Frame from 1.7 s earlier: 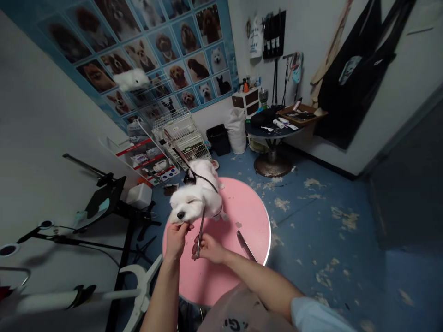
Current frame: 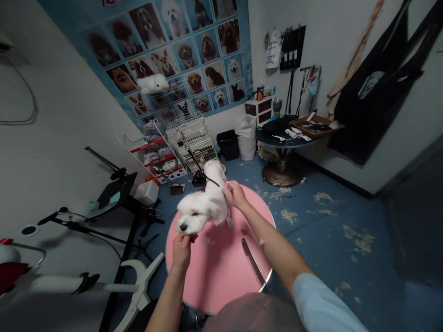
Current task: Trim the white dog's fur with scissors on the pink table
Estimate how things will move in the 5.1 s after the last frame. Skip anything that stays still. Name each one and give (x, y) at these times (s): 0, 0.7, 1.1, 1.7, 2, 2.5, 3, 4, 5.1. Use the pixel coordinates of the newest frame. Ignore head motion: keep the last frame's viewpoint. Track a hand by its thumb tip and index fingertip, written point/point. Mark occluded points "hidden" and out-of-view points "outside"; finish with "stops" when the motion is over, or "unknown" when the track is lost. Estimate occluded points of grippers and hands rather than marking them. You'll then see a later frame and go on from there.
silver grooming scissors: (227, 185) (221, 176) (217, 196) (210, 229) (212, 226) stops
small white dog: (206, 201) (205, 194) stops
left hand: (192, 228)/(195, 234) (189, 214)/(191, 219) (193, 210)/(194, 217) (195, 211)/(197, 218) stops

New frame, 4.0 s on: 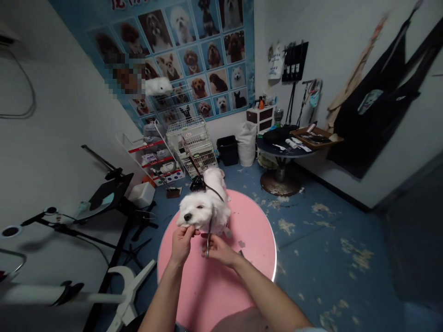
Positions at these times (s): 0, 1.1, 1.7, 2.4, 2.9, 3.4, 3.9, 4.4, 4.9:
silver grooming scissors: (208, 238) (210, 236) (217, 244) (214, 213) (212, 191) (223, 248) (220, 243) (222, 237) (222, 240)
small white dog: (207, 203) (206, 204) (206, 204) (204, 206) (211, 218) (209, 216) stops
left hand: (195, 225)/(197, 232) (195, 226)/(197, 232) (197, 228)/(199, 235) (194, 233)/(197, 239) (212, 214)/(210, 215) (194, 212)/(193, 212) (192, 209)/(190, 210) stops
right hand: (201, 257)/(201, 239) (204, 256)/(203, 237) (202, 258)/(208, 247) unknown

